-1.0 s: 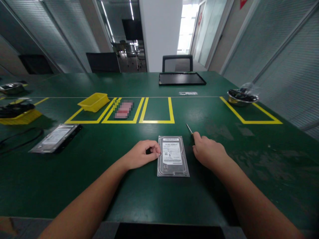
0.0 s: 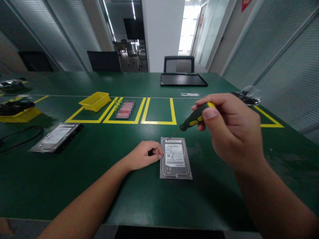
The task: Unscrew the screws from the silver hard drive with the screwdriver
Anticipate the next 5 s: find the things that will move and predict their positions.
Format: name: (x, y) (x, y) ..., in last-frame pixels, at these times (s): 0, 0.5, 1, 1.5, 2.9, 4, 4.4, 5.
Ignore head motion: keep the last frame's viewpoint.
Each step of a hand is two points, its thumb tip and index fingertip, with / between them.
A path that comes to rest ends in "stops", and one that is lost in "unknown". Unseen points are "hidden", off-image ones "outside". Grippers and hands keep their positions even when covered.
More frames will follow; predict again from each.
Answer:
black and yellow screwdriver: (194, 118) (169, 131) (164, 134) (163, 135) (163, 139) (161, 140) (162, 139) (163, 137)
right hand: (205, 109)/(197, 105) (170, 125)/(165, 121) (164, 129)/(160, 125) (164, 130)/(161, 126) (168, 135)/(159, 133) (169, 139)/(154, 137) (170, 137)/(156, 135) (170, 135)/(158, 132)

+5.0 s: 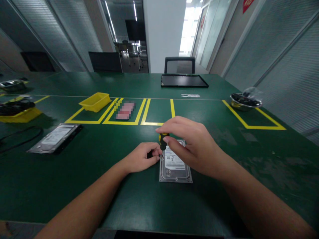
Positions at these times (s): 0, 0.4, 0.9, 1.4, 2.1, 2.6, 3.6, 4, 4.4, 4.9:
black and yellow screwdriver: (162, 141) (164, 141) (162, 142) (164, 139) (164, 140) (164, 140) (164, 140) (164, 138) (164, 138) (166, 136)
right hand: (170, 139)/(157, 135) (172, 138)/(158, 136) (170, 140)/(158, 137) (165, 139)/(160, 134) (167, 141)/(159, 135) (163, 145)/(160, 140) (174, 139)/(158, 133) (167, 141)/(160, 136) (165, 140)/(165, 138) (162, 139)/(168, 137)

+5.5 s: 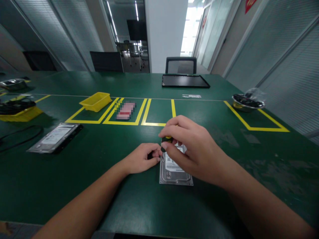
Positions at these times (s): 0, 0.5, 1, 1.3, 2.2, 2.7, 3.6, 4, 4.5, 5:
right hand: (169, 144)/(161, 140) (171, 144)/(162, 140) (169, 141)/(162, 137) (172, 142)/(159, 138) (168, 143)/(155, 139) (170, 141)/(158, 137) (159, 144)/(175, 143) (158, 141)/(172, 141) (165, 141)/(164, 138) (173, 143)/(157, 135)

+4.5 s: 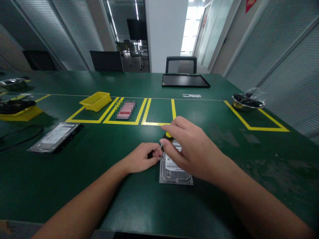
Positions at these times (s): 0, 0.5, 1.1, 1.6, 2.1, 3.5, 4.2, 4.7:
black and yellow screwdriver: (167, 137) (164, 142) (165, 137) (167, 139) (175, 134) (211, 139) (203, 140) (202, 141)
right hand: (165, 141)/(165, 138) (173, 142)/(157, 134) (163, 139)/(165, 136) (157, 143)/(170, 141) (162, 138)/(178, 137) (210, 140)/(217, 139) (202, 145)/(205, 141) (200, 146)/(203, 142)

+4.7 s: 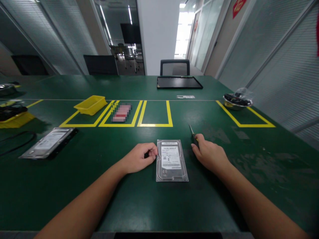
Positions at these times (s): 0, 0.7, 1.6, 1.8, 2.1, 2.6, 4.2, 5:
right hand: (194, 144)/(196, 140) (208, 144)/(212, 146) (263, 154)/(261, 152) (262, 155)/(260, 152) (262, 151)/(262, 149) unknown

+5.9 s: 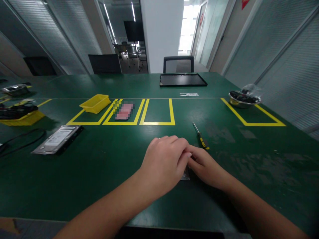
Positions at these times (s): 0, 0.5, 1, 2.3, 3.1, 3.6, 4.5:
left hand: (188, 153)/(185, 155) (189, 153)/(191, 152) (188, 155)/(190, 155) (181, 150)/(181, 151) (182, 153)/(185, 155) (184, 157)/(185, 159) (185, 154)/(187, 157)
right hand: (182, 155)/(178, 157) (186, 149)/(188, 156) (186, 153)/(187, 158) (192, 159)/(182, 148) (191, 152)/(185, 147) (192, 151)/(186, 149) (198, 149)/(193, 148)

